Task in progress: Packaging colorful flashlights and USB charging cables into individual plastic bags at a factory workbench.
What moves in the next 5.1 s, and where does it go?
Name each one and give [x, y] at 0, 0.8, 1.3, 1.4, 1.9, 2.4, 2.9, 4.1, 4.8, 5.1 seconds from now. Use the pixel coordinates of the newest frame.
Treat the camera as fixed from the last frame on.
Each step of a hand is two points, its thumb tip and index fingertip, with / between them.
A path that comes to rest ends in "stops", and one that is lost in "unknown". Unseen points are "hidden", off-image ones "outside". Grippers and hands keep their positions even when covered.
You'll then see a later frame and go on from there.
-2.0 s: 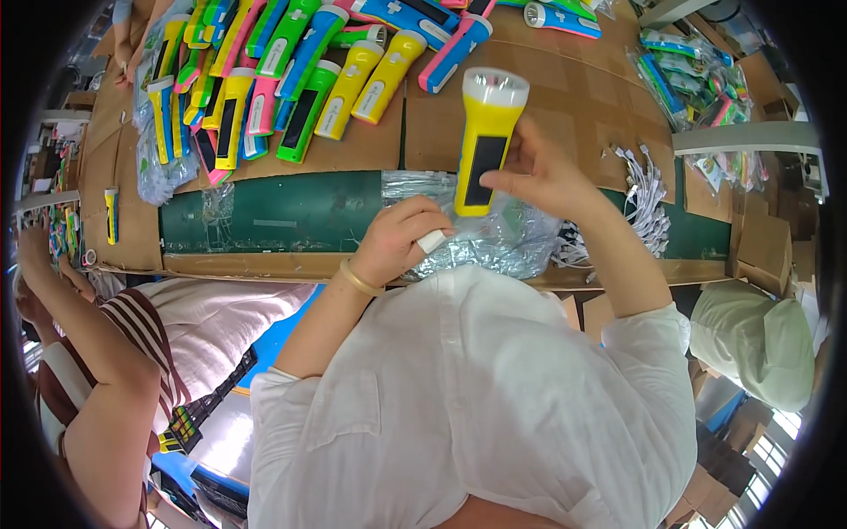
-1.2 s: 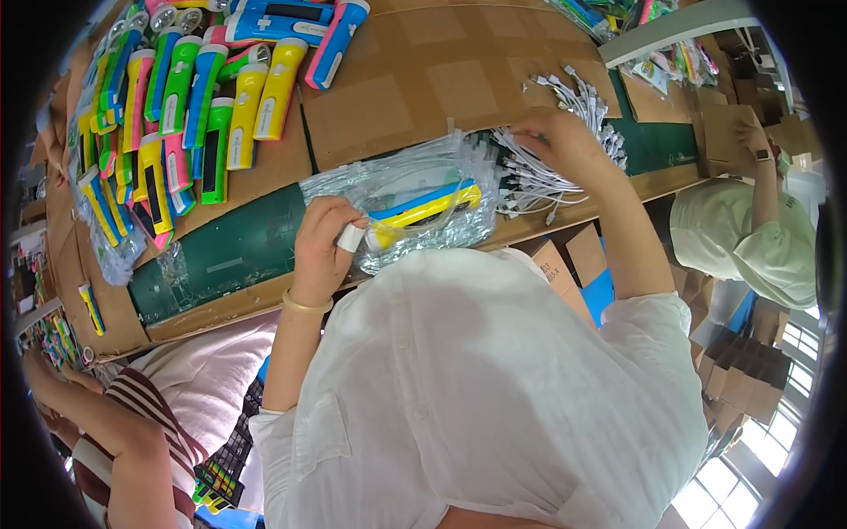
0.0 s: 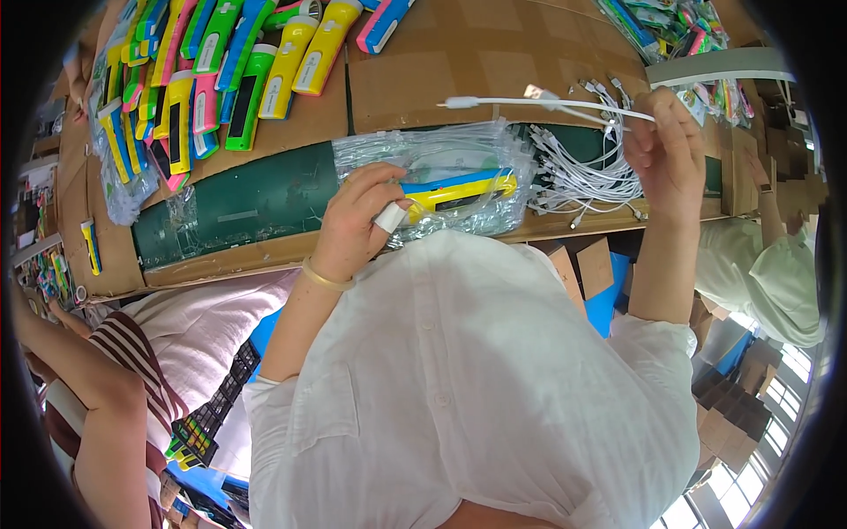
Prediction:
yellow and blue flashlight: [453, 192] [453, 192] [453, 192] [453, 192] [430, 203] [454, 188] hidden hidden hidden hidden
pink and blue flashlight: [385, 22] [385, 22] [385, 22] [385, 22] [385, 22] [385, 22] [385, 22] [385, 22] [433, 35] [442, 169]
white USB cable: [569, 104] [512, 165] [414, 190] [411, 196] [406, 192] hidden hidden hidden hidden hidden
clear plastic bag: [457, 190] [455, 190] [442, 199] [441, 203] [438, 202] [436, 189] [723, 17] hidden hidden hidden
clear plastic bag: hidden hidden hidden hidden hidden hidden hidden [429, 181] [450, 191] [465, 208]
left hand: [405, 204]/[400, 193] [404, 202]/[402, 193] [387, 205]/[382, 195] [389, 202]/[387, 193] [386, 202]/[387, 188] [355, 188]/[356, 179] [380, 148]/[382, 135] [370, 186]/[381, 167] [412, 213]/[418, 208] [416, 203]/[421, 195]
right hand: [657, 104]/[647, 111] [541, 146]/[553, 155] [433, 182]/[443, 171] [418, 196]/[425, 184] [415, 195]/[410, 174] [506, 160]/[507, 149] [698, 24]/[696, 19] [432, 168]/[428, 157] [431, 48]/[433, 13] [476, 188]/[457, 147]

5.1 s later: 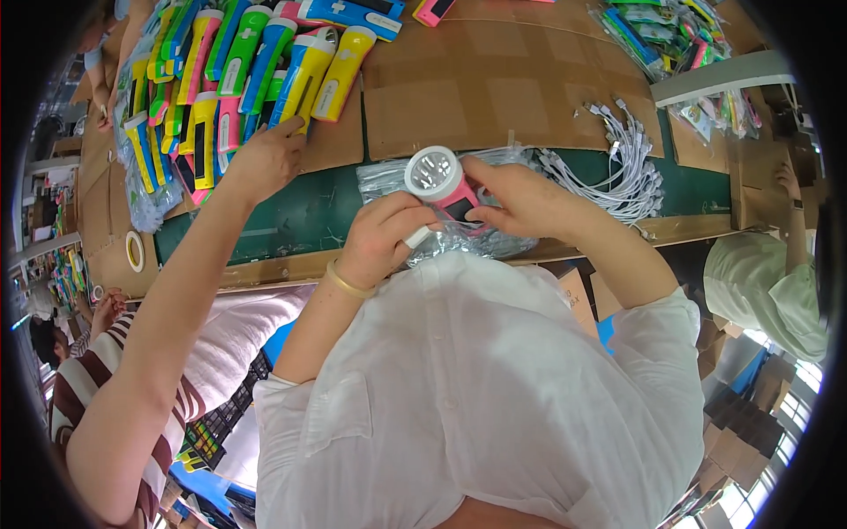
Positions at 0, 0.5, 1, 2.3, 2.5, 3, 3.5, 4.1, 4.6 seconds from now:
pink and blue flashlight: [450, 193] [470, 211] [470, 211] [446, 222] [451, 221] [461, 203] [705, 57] hidden hidden
white USB cable: hidden hidden [639, 151] [414, 200] [433, 215] [458, 206] hidden hidden hidden
clear plastic bag: [470, 230] [483, 207] [476, 211] [455, 222] [456, 221] [445, 205] [706, 45] hidden hidden
left hand: [425, 225]/[429, 217] [416, 207]/[415, 199] [415, 213]/[417, 202] [407, 215]/[403, 204] [403, 216]/[405, 207] [370, 201]/[369, 194] [425, 180]/[425, 167] [386, 197]/[386, 185] [384, 200]/[382, 186]
right hand: [481, 211]/[463, 172] [548, 188]/[544, 178] [648, 159]/[647, 157] [420, 216]/[418, 194] [431, 215]/[427, 195] [501, 184]/[501, 176] [711, 38]/[706, 33] [444, 177]/[443, 171] [422, 198]/[414, 189]

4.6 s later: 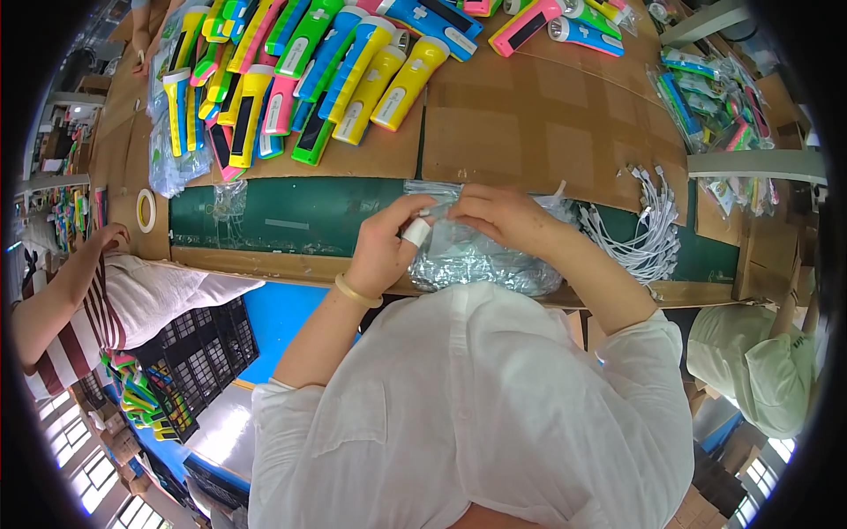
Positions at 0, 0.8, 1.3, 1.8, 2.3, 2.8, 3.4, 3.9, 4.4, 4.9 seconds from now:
pink and yellow flashlight: [525, 26] [505, 98] [507, 245] [501, 248] [501, 248] [501, 248] [481, 256] [556, 185] hidden hidden
white USB cable: hidden hidden hidden [623, 244] [692, 190] [544, 251] [458, 232] hidden hidden hidden
clear plastic bag: [479, 235] [497, 239] [513, 261] [511, 246] [509, 247] [504, 245] [496, 258] [546, 177] hidden hidden
left hand: [426, 223]/[428, 208] [455, 250]/[459, 243] [452, 259]/[458, 255] [448, 238]/[455, 230] [456, 237]/[455, 225] [454, 237]/[452, 225] [439, 239]/[442, 231] [435, 201]/[438, 189] [451, 199]/[451, 188] [425, 212]/[427, 202]
right hand: [462, 228]/[456, 217] [506, 95]/[496, 85] [528, 254]/[521, 231] [625, 246]/[626, 242] [707, 223]/[700, 231] [573, 262]/[586, 263] [460, 253]/[462, 237] [608, 177]/[605, 178] [581, 151]/[578, 136] [485, 209]/[483, 200]

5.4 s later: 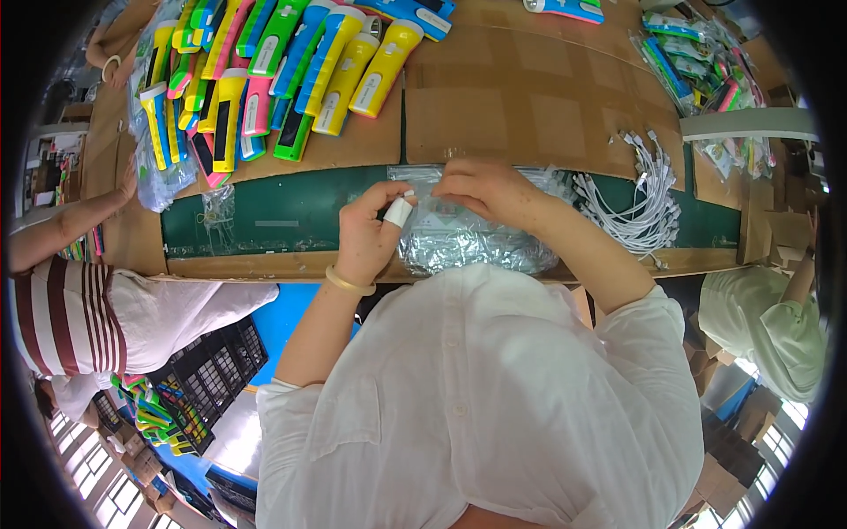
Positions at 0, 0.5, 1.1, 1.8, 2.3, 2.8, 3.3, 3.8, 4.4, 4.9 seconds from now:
yellow and blue flashlight: [408, 13] outside [498, 62] [500, 230] [498, 227] [498, 227] [498, 227] [498, 227] [473, 235] [628, 96]
white USB cable: hidden hidden hidden hidden [615, 216] [645, 191] [556, 190] [524, 206] hidden hidden
clear plastic bag: [468, 212] [501, 217] [489, 222] [509, 249] [508, 227] [505, 227] [503, 225] [492, 224] [484, 236] [625, 92]
left hand: [406, 204]/[410, 189] [446, 243]/[460, 241] [451, 230]/[456, 224] [457, 243]/[463, 236] [447, 224]/[446, 217] [446, 231]/[446, 223] [450, 228]/[446, 218] [420, 226]/[414, 211] [429, 226]/[436, 216] [441, 184]/[444, 166]
right hand: [449, 202]/[441, 195] [416, 37]/[420, 6] [488, 56]/[486, 37] [518, 244]/[507, 220] [621, 220]/[622, 218] [658, 202]/[657, 198] [606, 197]/[609, 208] [544, 203]/[554, 202] [454, 233]/[456, 216] [687, 106]/[679, 107]

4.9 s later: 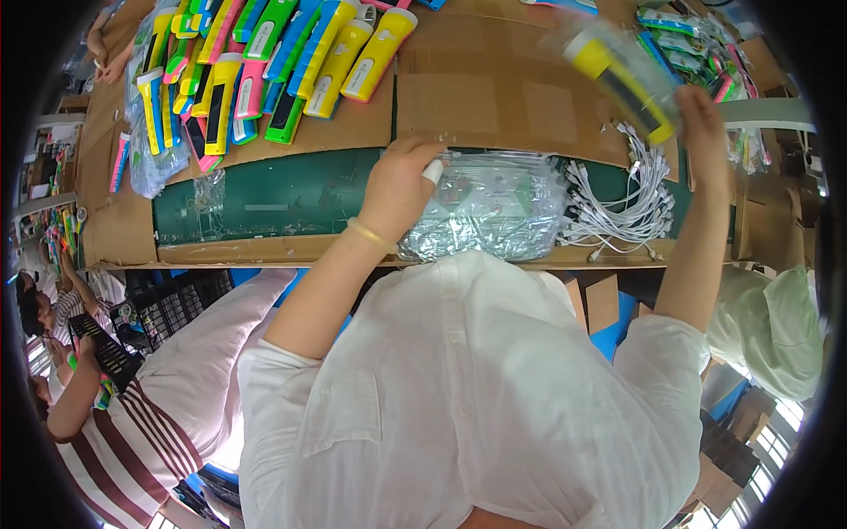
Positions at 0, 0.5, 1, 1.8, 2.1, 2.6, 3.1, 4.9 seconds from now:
blue and pink flashlight: outside outside outside outside outside [490, 146] [477, 225] [488, 216]
clear plastic bag: hidden hidden [465, 195] [491, 193] [491, 198] [495, 215] [496, 227] [485, 213]
left hand: [431, 166]/[434, 149] [445, 171]/[448, 163] [403, 181]/[407, 168] [443, 205]/[453, 198] [451, 220]/[468, 216] [452, 212]/[458, 206] [451, 216]/[458, 208] [417, 206]/[414, 193]
right hand: [679, 93]/[670, 94] [531, 140]/[529, 125] [466, 172]/[455, 161] [430, 15]/outside outside [488, 177]/[483, 136] [503, 221]/[489, 195] [524, 198]/[537, 193]

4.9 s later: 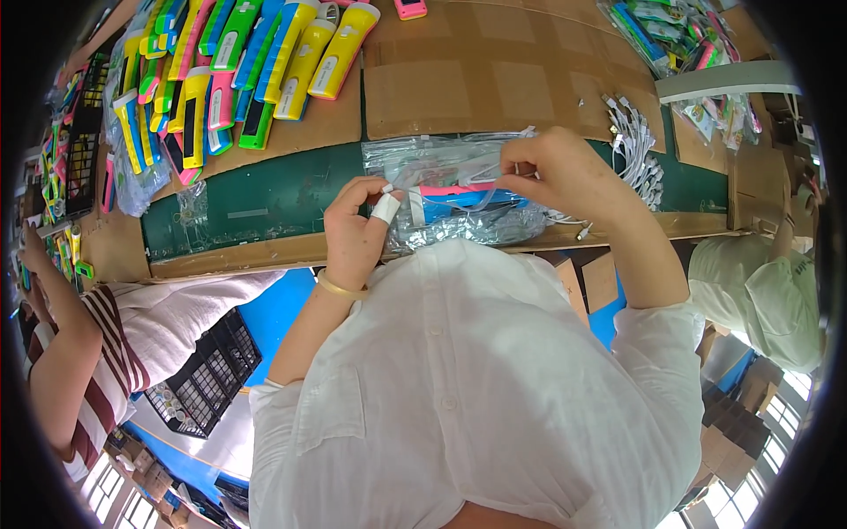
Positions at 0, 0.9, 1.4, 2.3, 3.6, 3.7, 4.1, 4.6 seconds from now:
blue and pink flashlight: [466, 201] [470, 196] [742, 37] hidden hidden hidden hidden hidden
pink and yellow flashlight: [410, 7] [410, 7] [410, 7] [410, 7] outside outside [452, 154] [489, 192]
clear plastic bag: [463, 198] [458, 195] [739, 35] hidden hidden hidden hidden hidden
clear plastic bag: hidden hidden hidden [455, 184] [485, 184] [478, 184] [472, 205] [471, 197]
left hand: [394, 197]/[390, 185] [376, 180]/[387, 181] [416, 152]/[419, 139] [402, 169]/[404, 160] [436, 206]/[449, 199] [427, 204]/[437, 197] [422, 198]/[419, 189] [407, 196]/[406, 186]
right hand: [502, 180]/[515, 174] [523, 175]/[523, 165] [718, 37]/[715, 34] [452, 159]/[452, 152] outside [417, 14]/[413, 8] [481, 196]/[468, 163] [516, 190]/[504, 172]

